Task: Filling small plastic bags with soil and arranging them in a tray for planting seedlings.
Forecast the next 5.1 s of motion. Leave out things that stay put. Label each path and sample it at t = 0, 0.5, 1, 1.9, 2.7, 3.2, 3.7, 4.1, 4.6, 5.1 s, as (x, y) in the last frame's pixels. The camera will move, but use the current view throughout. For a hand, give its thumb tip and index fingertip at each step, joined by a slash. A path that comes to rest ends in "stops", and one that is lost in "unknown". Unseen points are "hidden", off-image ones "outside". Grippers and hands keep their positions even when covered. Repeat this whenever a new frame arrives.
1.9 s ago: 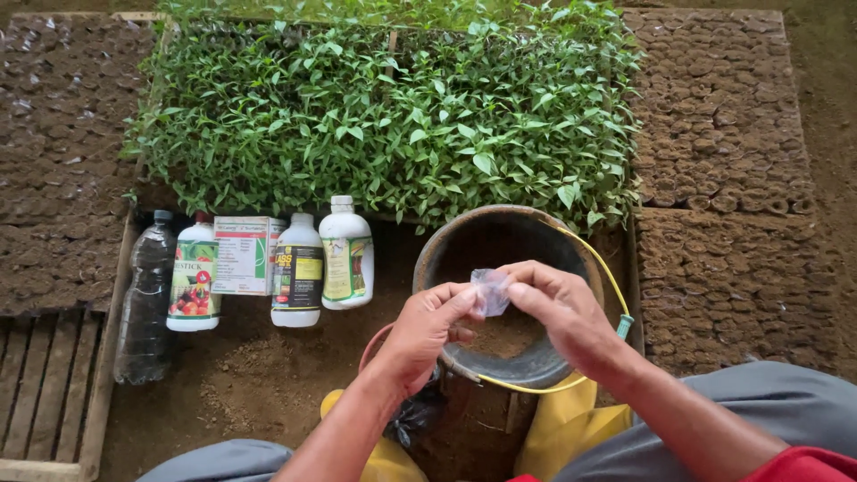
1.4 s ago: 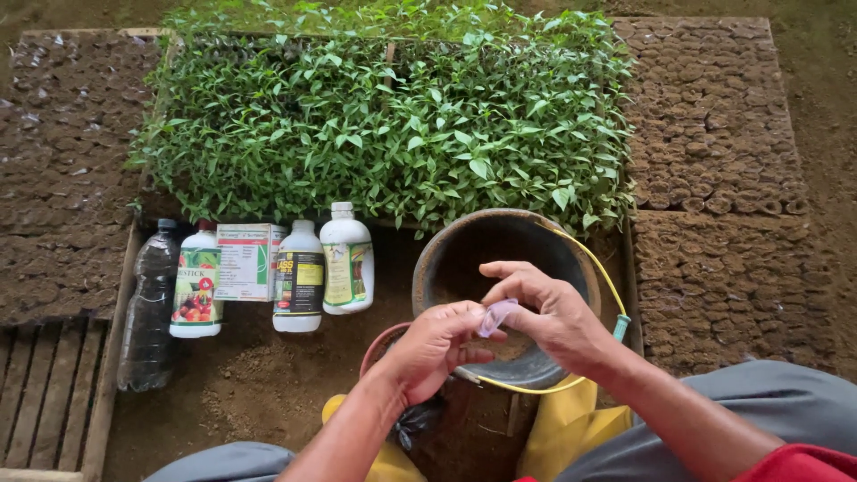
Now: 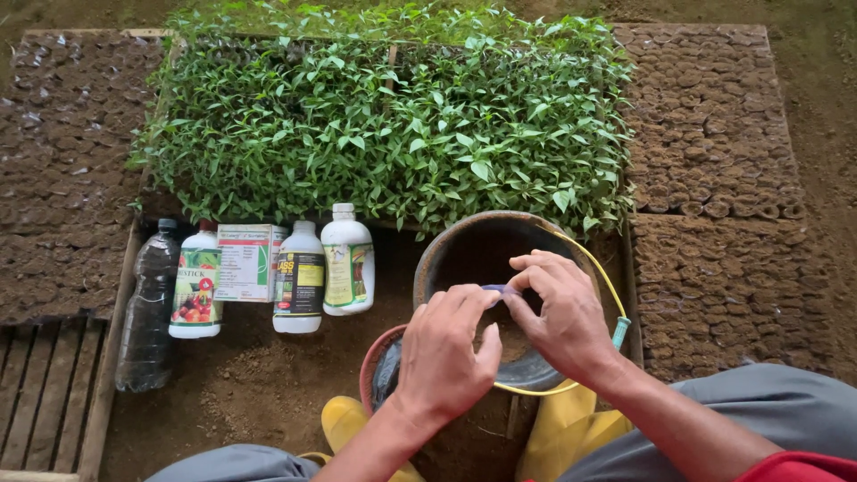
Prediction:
small clear plastic bag: (498, 289) (499, 297) (435, 276) (472, 295) (470, 290) (476, 294) (473, 289) (469, 282) (466, 283) (489, 277)
left hand: (491, 330)/(496, 295) (487, 338)/(498, 299) (441, 318)/(438, 282) (468, 324)/(479, 305) (463, 317)/(473, 306) (463, 320)/(475, 306) (463, 313)/(473, 304) (459, 307)/(468, 296) (463, 306)/(471, 293) (467, 283)/(475, 258)
right hand: (507, 294)/(511, 294) (504, 301)/(504, 290) (467, 277)/(490, 259) (521, 245)/(512, 264) (501, 258)/(483, 252) (459, 342)/(466, 338) (514, 235)/(499, 251) (503, 285)/(466, 276) (495, 295)/(470, 265) (482, 283)/(473, 266)

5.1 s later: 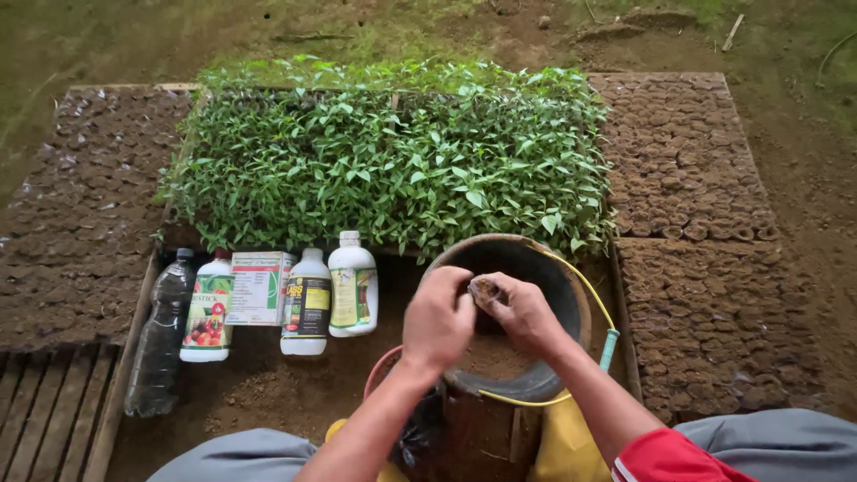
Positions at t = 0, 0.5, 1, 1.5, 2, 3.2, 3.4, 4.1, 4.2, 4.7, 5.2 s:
small clear plastic bag: (485, 292) (471, 294) (477, 289) (471, 288) (479, 284) (454, 291) (457, 292) (459, 292) (453, 289) (459, 298) (468, 306)
left hand: (464, 296)/(471, 273) (493, 316)/(481, 271) (489, 319)/(488, 286) (489, 304)/(485, 285) (491, 308)/(491, 290) (470, 303)/(472, 284) (470, 301)/(473, 287) (470, 302)/(472, 280) (467, 303)/(466, 275) (475, 311)/(473, 286) (485, 320)/(485, 298)
right hand: (479, 298)/(470, 283) (469, 303)/(466, 287) (465, 301)/(465, 280) (473, 297)/(472, 265) (492, 273)/(484, 274) (466, 292)/(463, 281) (462, 293)/(465, 281) (521, 247)/(516, 238) (528, 264)/(533, 247) (460, 362)/(470, 350) (525, 236)/(520, 262)

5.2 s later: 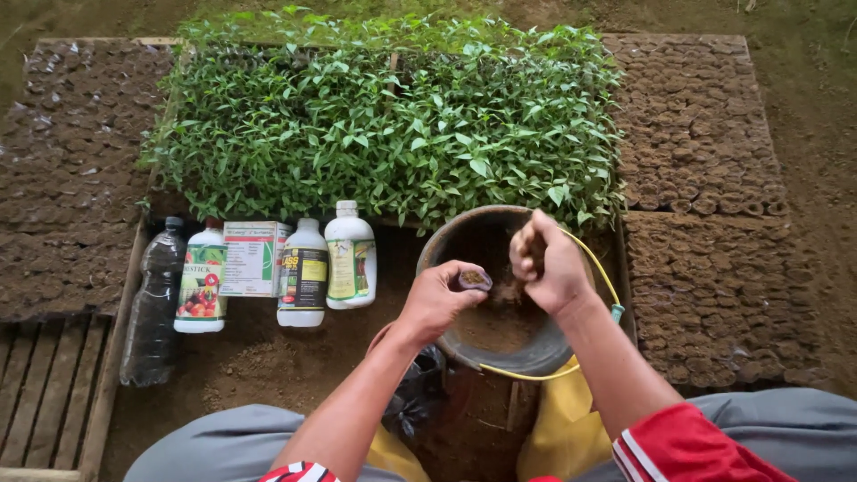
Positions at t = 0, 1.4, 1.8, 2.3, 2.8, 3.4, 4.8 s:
small clear plastic bag: (473, 281) (464, 269) (468, 264) (471, 264) (469, 264) (468, 264) (470, 271)
left hand: (490, 296)/(491, 273) (491, 284)/(489, 259) (495, 280)/(490, 256) (491, 281)/(485, 254) (490, 280)/(489, 253) (493, 282)/(490, 253) (487, 287)/(484, 262)
right hand: (535, 209)/(529, 237) (505, 244)/(462, 251) (501, 251)/(458, 264) (517, 238)/(468, 243) (501, 253)/(458, 255) (501, 254)/(460, 259) (509, 249)/(499, 271)

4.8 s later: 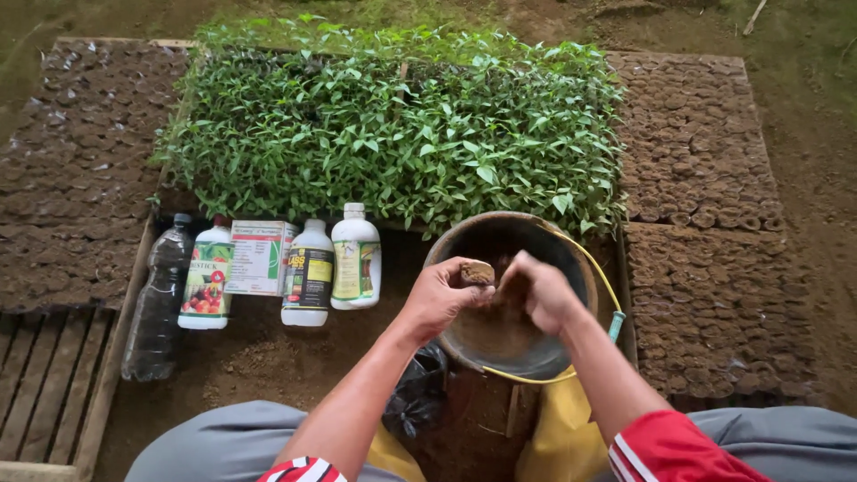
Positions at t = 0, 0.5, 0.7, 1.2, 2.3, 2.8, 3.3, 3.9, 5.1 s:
small clear plastic bag: (477, 274) (479, 271) (472, 265) (472, 268) (829, 203) (845, 458) (819, 442) (805, 430) hidden
black plastic bag: (416, 390) (416, 390) (416, 390) (416, 390) (416, 390) hidden hidden hidden (427, 370)
left hand: (494, 291)/(490, 267) (494, 291)/(495, 268) (493, 285)/(494, 257) (491, 290)/(491, 262) (471, 302)/(460, 246) (429, 316)/(435, 279) (416, 321)/(415, 283) (432, 323)/(430, 289) (434, 348)/(428, 346)
right hand: (515, 255)/(505, 276) (513, 237)/(477, 242) (499, 256)/(460, 258) (498, 262)/(460, 270) (805, 227)/(804, 209) (843, 451)/outside (826, 442)/(823, 452) (815, 442)/(836, 439) (661, 254)/(652, 239)

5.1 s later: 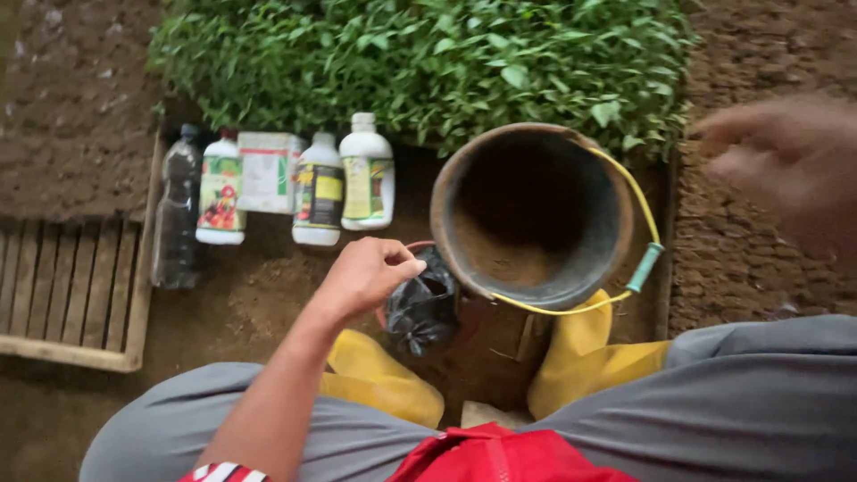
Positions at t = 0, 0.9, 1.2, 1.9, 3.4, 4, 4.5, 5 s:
black plastic bag: (422, 303) (413, 303) (421, 301) (412, 300) (435, 321) stops
left hand: (428, 280)/(423, 278) (397, 277)/(397, 279) (397, 284)/(398, 286) (390, 269)/(392, 270) (499, 208)/(506, 208) (504, 216)/(511, 216) (495, 212)/(486, 184) (503, 209)/(499, 211)
right hand: (713, 179)/(704, 159) (414, 343)/(405, 337) (437, 315)/(438, 303) (417, 309)/(417, 304) (539, 211)/(538, 207) (516, 216)/(511, 201) (533, 202)/(525, 204) (514, 205)/(508, 198)

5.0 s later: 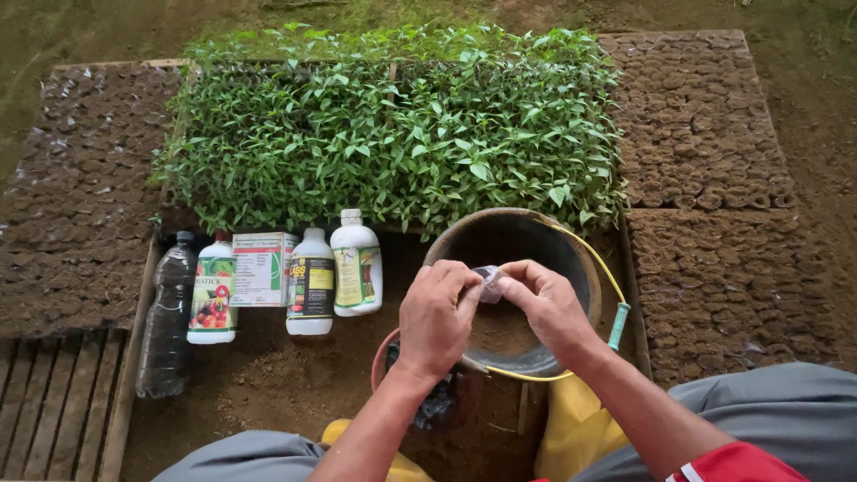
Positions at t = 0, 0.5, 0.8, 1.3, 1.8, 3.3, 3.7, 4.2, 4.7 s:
small clear plastic bag: (487, 284) (485, 283) (493, 280) (459, 275) (461, 278) stops
left hand: (482, 284)/(479, 286) (491, 294)/(488, 285) (498, 309)/(495, 285) (464, 306)/(467, 278) (456, 319)/(463, 287) (461, 307)/(473, 285) stops
right hand: (492, 279)/(485, 273) (495, 287)/(493, 283) (496, 283)/(492, 280) (496, 295)/(497, 271) (458, 327)/(469, 313) (492, 304)/(504, 287) (469, 328)/(472, 328) (489, 232)/(472, 250) (475, 311)/(484, 294)

